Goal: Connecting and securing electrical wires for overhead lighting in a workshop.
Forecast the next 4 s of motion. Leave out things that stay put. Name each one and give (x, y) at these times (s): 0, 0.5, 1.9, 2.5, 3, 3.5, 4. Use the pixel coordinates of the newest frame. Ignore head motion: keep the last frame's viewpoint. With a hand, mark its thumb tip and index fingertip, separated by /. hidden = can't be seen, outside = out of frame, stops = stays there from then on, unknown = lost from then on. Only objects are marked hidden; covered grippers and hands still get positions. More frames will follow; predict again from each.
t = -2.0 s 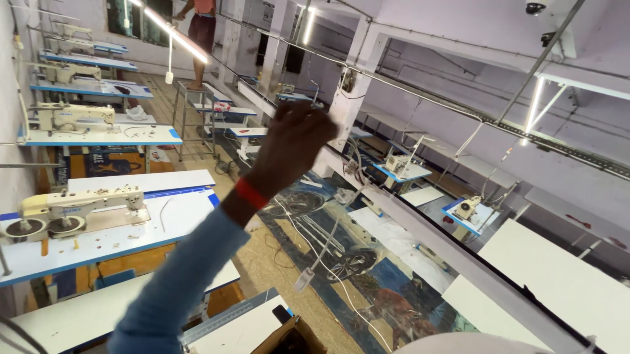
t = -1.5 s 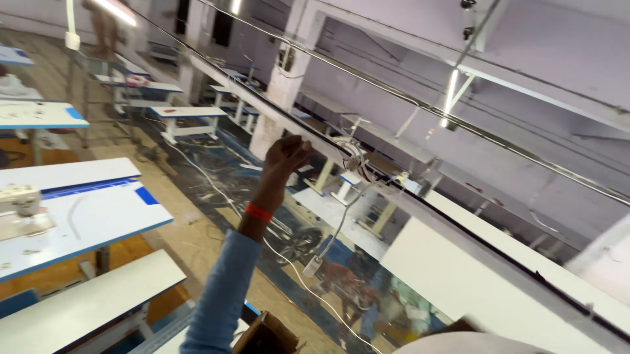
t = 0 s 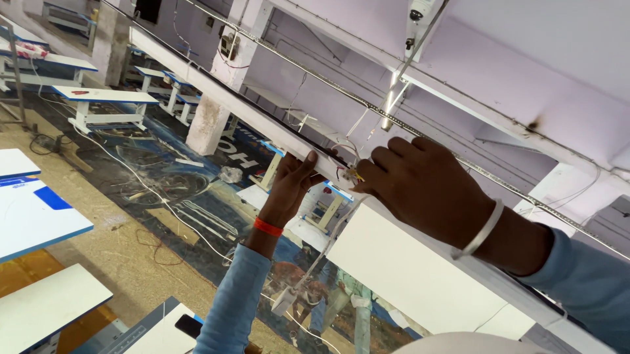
yellow tester screwdriver: (358, 177) hidden (364, 159) hidden hidden hidden hidden
right hand: (361, 191)/(371, 172) (360, 182)/(371, 168) (355, 149)/(382, 152) (383, 178)/(374, 163) (369, 188)/(370, 167) (366, 183)/(374, 165) (361, 184)/(359, 160)

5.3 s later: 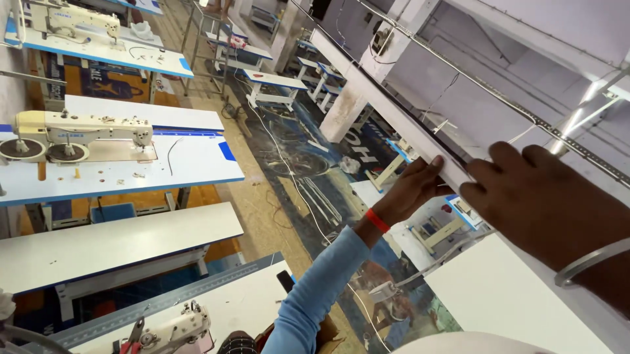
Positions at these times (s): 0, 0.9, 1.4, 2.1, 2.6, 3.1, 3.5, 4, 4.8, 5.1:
yellow tester screwdriver: hidden hidden hidden (562, 181) outside (568, 290) (497, 299) (484, 261) (487, 266) (488, 269)
left hand: (436, 159)/(450, 166) (435, 158)/(449, 166) (432, 158)/(443, 168) (446, 161)/(456, 172) (451, 177)/(467, 169) (485, 191)/(488, 154) (486, 190)/(476, 179) (485, 196)/(473, 182) (483, 202)/(475, 183) (483, 204)/(474, 185)
right hand: (498, 210)/(497, 188) (509, 207)/(499, 184) (506, 204)/(502, 180) (573, 204)/(559, 176) outside unknown

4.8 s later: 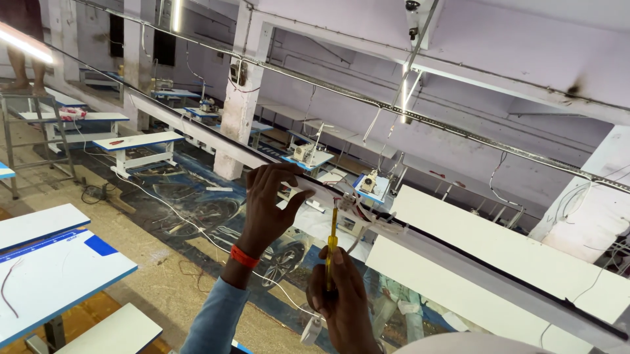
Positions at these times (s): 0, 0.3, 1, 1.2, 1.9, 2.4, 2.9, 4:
yellow tester screwdriver: (333, 243) (334, 245) (278, 293) (312, 323) (454, 256) (357, 163) hidden (371, 161)
left hand: (312, 192)/(296, 180) (313, 193)/(296, 182) (300, 193)/(284, 169) (288, 183)/(275, 162) (280, 170)/(278, 158) (280, 167)/(276, 154) stops
right hand: (341, 253)/(316, 256) (343, 254)/(317, 257) (288, 308)/(280, 317) (314, 333)/(312, 329) (488, 282)/(474, 261) (363, 167)/(360, 161) (340, 174)/(343, 163) (387, 186)/(392, 164)

